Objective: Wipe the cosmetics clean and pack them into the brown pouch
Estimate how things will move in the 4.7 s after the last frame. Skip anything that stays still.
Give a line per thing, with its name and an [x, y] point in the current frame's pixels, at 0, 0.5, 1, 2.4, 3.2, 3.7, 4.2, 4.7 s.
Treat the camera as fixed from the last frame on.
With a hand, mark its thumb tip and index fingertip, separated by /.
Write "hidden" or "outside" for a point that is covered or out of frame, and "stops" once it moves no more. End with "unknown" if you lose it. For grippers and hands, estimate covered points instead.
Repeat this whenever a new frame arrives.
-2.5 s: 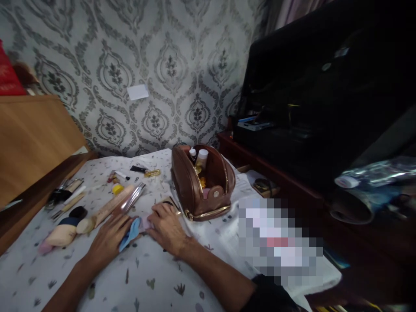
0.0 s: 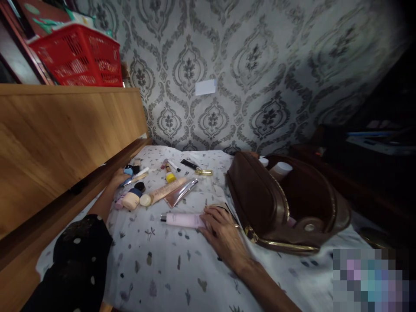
blue cloth: hidden [154, 183] [189, 205] [200, 213] [202, 243] [202, 251] [199, 237] [197, 230]
black bottle with silver cap: [151, 171] [168, 172] [214, 215] [227, 208] [214, 232] [209, 226] [206, 219] [208, 213]
right hand: [203, 226]/[199, 218] [207, 219]/[204, 208] [221, 206]/[220, 209] [223, 215]/[218, 201] [210, 237]/[211, 241] [200, 243]/[205, 239] [207, 225]/[201, 220] [201, 230]/[211, 212]

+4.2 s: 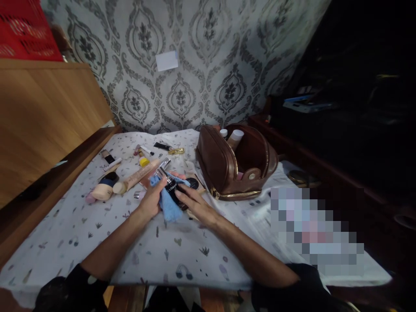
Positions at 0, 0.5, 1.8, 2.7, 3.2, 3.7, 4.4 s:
blue cloth: [169, 205] [168, 200] [164, 198] [161, 204] [155, 206] [148, 207] [160, 200]
black bottle with silver cap: [172, 188] [175, 183] [171, 180] [167, 187] [161, 192] [160, 195] [172, 180]
left hand: [168, 177]/[176, 175] [170, 178]/[172, 175] [167, 175]/[173, 170] [159, 167]/[167, 169] unknown
right hand: [173, 193]/[170, 191] [171, 199]/[181, 183] [175, 189]/[176, 189] [174, 190]/[172, 200] [165, 209]/[169, 204] [172, 205]/[168, 209] [182, 184]/[176, 191]

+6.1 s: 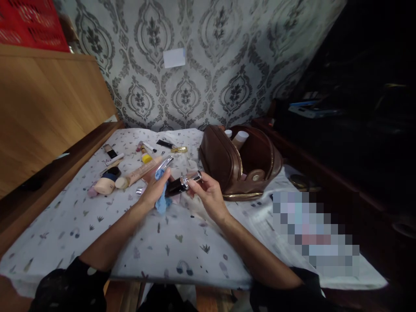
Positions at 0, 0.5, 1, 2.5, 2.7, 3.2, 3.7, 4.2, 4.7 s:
blue cloth: [161, 195] [170, 187] [218, 169] [221, 184] [222, 184] [221, 185] [222, 184] [222, 184] [215, 181]
black bottle with silver cap: [181, 185] [191, 187] [265, 166] hidden hidden hidden hidden hidden hidden
left hand: [172, 167]/[171, 180] [182, 173]/[180, 184] [234, 155]/[231, 161] [229, 180]/[241, 166] [230, 180]/[241, 165] [229, 181]/[242, 165] [230, 181]/[242, 165] [230, 181]/[240, 165] [226, 176]/[232, 160]
right hand: [188, 180]/[187, 181] [203, 190]/[205, 184] [291, 166]/[287, 162] [253, 142]/[246, 137] [250, 140]/[246, 136] [252, 139]/[247, 139] [256, 137]/[246, 132] [256, 135]/[247, 136] [255, 135]/[248, 137]

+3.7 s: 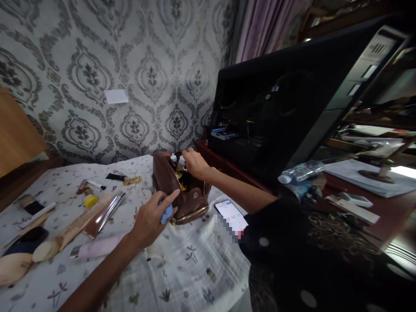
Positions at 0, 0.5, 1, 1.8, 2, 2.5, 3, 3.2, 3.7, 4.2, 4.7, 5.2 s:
blue cloth: [166, 212] [167, 213] [159, 211] [112, 237] [109, 241] [89, 232] [79, 245] [78, 245] [83, 230] [97, 221] [111, 212] [125, 203]
pale pink tube: [99, 247] [99, 247] [99, 247] [99, 247] [99, 247] [112, 247] [115, 235] [113, 238] [111, 244] [111, 244] [111, 245] [118, 242]
slim black cosmetic tube: [116, 177] [116, 177] [116, 177] [116, 177] [116, 177] [116, 177] [116, 177] [116, 177] [116, 177] [116, 177] [123, 184] [133, 194]
left hand: [173, 207]/[179, 190] [173, 207]/[179, 190] [167, 204]/[171, 187] [119, 232]/[119, 230] [117, 235]/[117, 233] [103, 225]/[105, 223] [89, 217]/[92, 232] [92, 219]/[89, 236] [89, 224]/[84, 237] [113, 182]/[119, 176] [116, 180]/[122, 176] [129, 200]/[130, 195]
right hand: [190, 162]/[183, 158] [189, 160]/[185, 160] [188, 160]/[185, 161] [115, 251]/[120, 236] [112, 264]/[120, 245] [123, 252]/[124, 245] [123, 231]/[131, 230] [121, 238]/[127, 236] [128, 248]/[118, 238] [127, 250]/[121, 240] [124, 251]/[120, 245] [136, 223]/[135, 213]

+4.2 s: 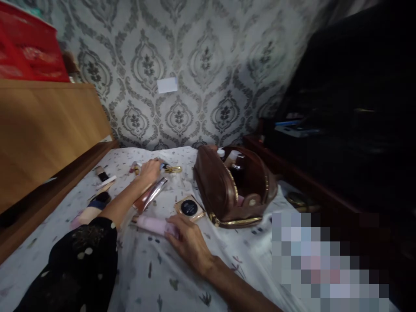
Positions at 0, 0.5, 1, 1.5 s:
blue cloth: [145, 200] [157, 196] [170, 191] [166, 219]
slim black cosmetic tube: [164, 166] [171, 174] [179, 183] [179, 213]
left hand: [158, 168]/[163, 164] [160, 166]/[164, 164] [174, 189]/[175, 184] [173, 215]/[172, 213]
right hand: [169, 235]/[164, 224] [166, 235]/[163, 228] [181, 214]/[180, 203] [187, 210]/[181, 210]

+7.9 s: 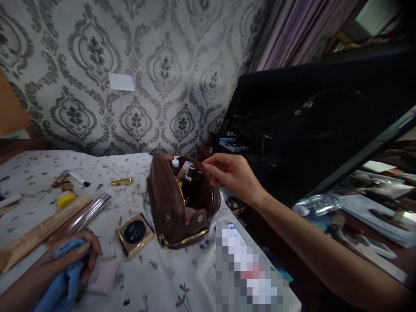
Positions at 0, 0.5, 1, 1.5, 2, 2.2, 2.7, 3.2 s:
blue cloth: [65, 277] [68, 283] [71, 289] [104, 249] [120, 239] [109, 258] [100, 280] [116, 262]
square gold and black compact: [135, 233] [135, 233] [135, 233] [135, 234] [130, 227] [129, 244] [125, 267] [133, 254]
right hand: [202, 167]/[200, 170] [204, 234]/[193, 230] [207, 243]/[195, 234] [162, 274]/[149, 270] [137, 241]/[142, 218] [135, 240]/[135, 227] [117, 279]/[110, 257] [125, 264]/[124, 243]

